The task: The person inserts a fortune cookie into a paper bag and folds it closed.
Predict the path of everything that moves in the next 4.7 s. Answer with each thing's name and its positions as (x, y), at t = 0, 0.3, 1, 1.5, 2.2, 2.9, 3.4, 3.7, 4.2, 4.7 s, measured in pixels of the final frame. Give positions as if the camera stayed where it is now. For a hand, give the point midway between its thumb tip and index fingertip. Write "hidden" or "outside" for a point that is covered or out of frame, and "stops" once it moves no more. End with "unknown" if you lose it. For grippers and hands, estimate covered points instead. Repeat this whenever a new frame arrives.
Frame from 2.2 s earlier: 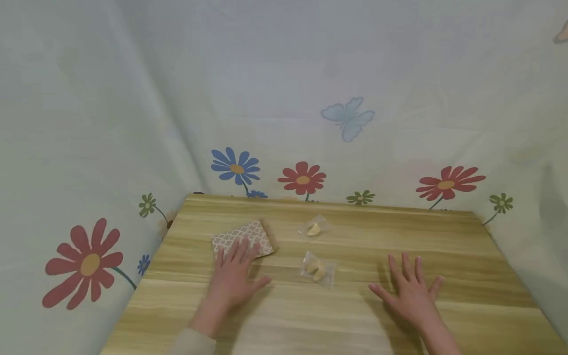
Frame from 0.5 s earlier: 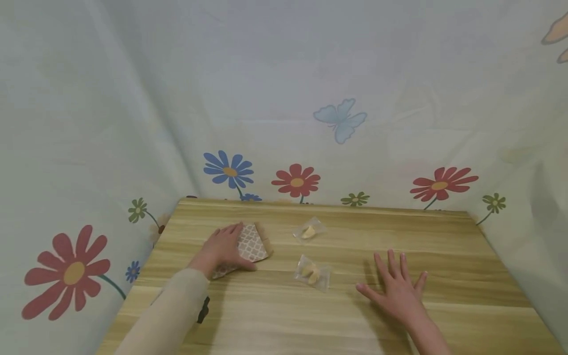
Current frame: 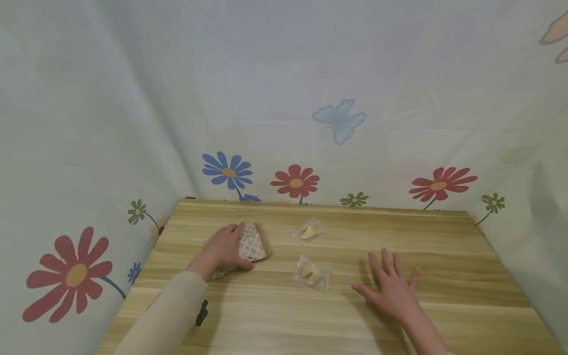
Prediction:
patterned paper bag: (245, 246) (249, 245) (257, 250) (258, 252) (259, 252) (257, 251) (256, 252) (256, 252) (261, 249) (269, 250)
left hand: (245, 241) (248, 242) (255, 247) (257, 249) (258, 249) (256, 249) (255, 250) (255, 249) (260, 246) (268, 246)
right hand: (354, 266) (349, 259) (332, 234) (321, 224) (313, 224) (302, 224) (296, 224) (296, 222) (299, 218) (292, 224)

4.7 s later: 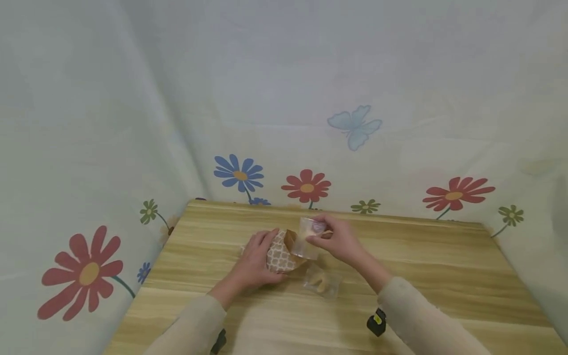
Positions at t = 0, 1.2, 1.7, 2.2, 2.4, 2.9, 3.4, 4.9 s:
patterned paper bag: (279, 254) (288, 260) stops
wrapped fortune cookie: (308, 238) (305, 249) (304, 251) (301, 252) (301, 253) (300, 250) hidden hidden
right hand: (303, 229) (297, 238) (296, 239) (307, 239) (306, 244) (305, 245) (304, 242) (313, 276)

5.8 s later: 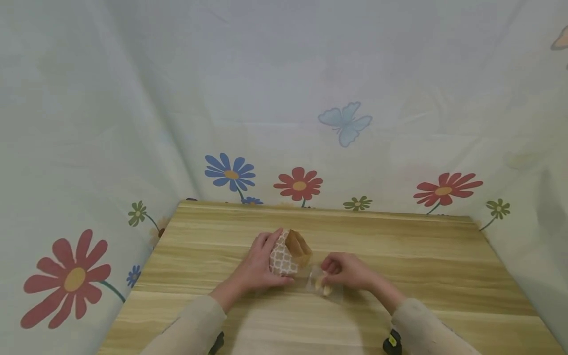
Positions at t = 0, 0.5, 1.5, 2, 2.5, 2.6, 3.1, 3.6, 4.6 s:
patterned paper bag: (284, 255) (284, 255) (292, 255) (293, 256) stops
wrapped fortune cookie: (323, 282) (328, 248) (308, 235) (307, 238) (303, 238) (302, 238) (303, 244) (304, 243) hidden
left hand: (283, 251) (282, 251) (289, 250) (291, 251) (291, 250) (291, 250) (290, 250) (292, 249) (292, 241)
right hand: (316, 273) (327, 241) (306, 230) (299, 232) (297, 235) (296, 236) (305, 235) (308, 240) (310, 239)

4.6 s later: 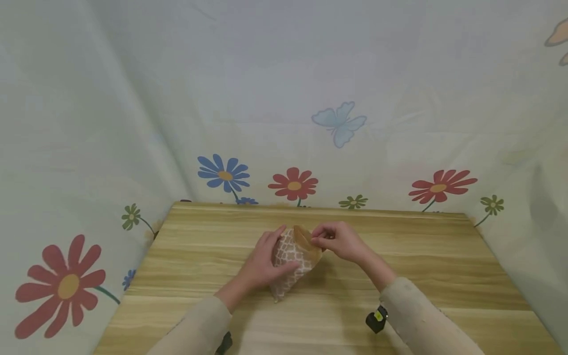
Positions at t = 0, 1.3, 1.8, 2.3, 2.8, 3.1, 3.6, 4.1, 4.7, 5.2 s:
patterned paper bag: (291, 260) (298, 272) (297, 271) (300, 270) (303, 266) (307, 265) (313, 266) (311, 270) stops
right hand: (306, 240) (309, 238) (313, 238) (313, 247) (324, 236) (315, 245) (310, 238) (311, 239) (310, 241) (317, 249)

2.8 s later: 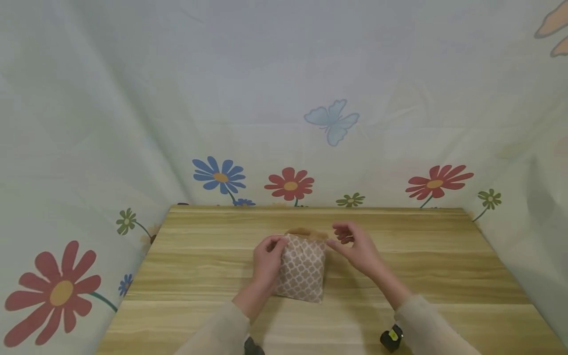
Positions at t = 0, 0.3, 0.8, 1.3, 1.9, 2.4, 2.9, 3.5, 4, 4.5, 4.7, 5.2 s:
patterned paper bag: (301, 266) (305, 265) (311, 266) (309, 270) (310, 275) (308, 272) (310, 273) (316, 281) (316, 281) (317, 281) (319, 280) (313, 281)
left hand: (282, 236) (283, 238) (286, 240) (290, 242) (292, 247) (291, 245) (297, 246) (298, 252) (299, 253) (295, 251) stops
right hand: (321, 236) (313, 245) (308, 238) (308, 239) (308, 241) (314, 248) stops

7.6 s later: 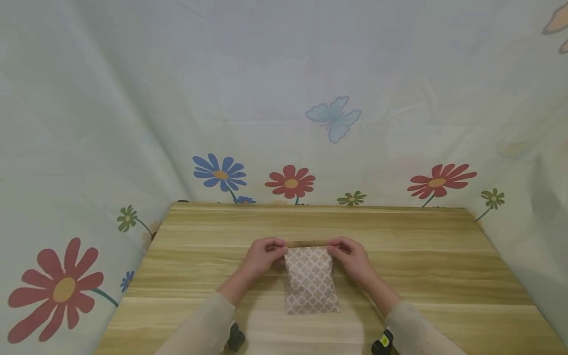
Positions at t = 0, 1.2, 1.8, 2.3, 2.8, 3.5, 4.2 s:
left hand: (283, 246) (288, 248) (288, 248) stops
right hand: (321, 244) (324, 246) (312, 241) (305, 249) (303, 250) (309, 250) (316, 250)

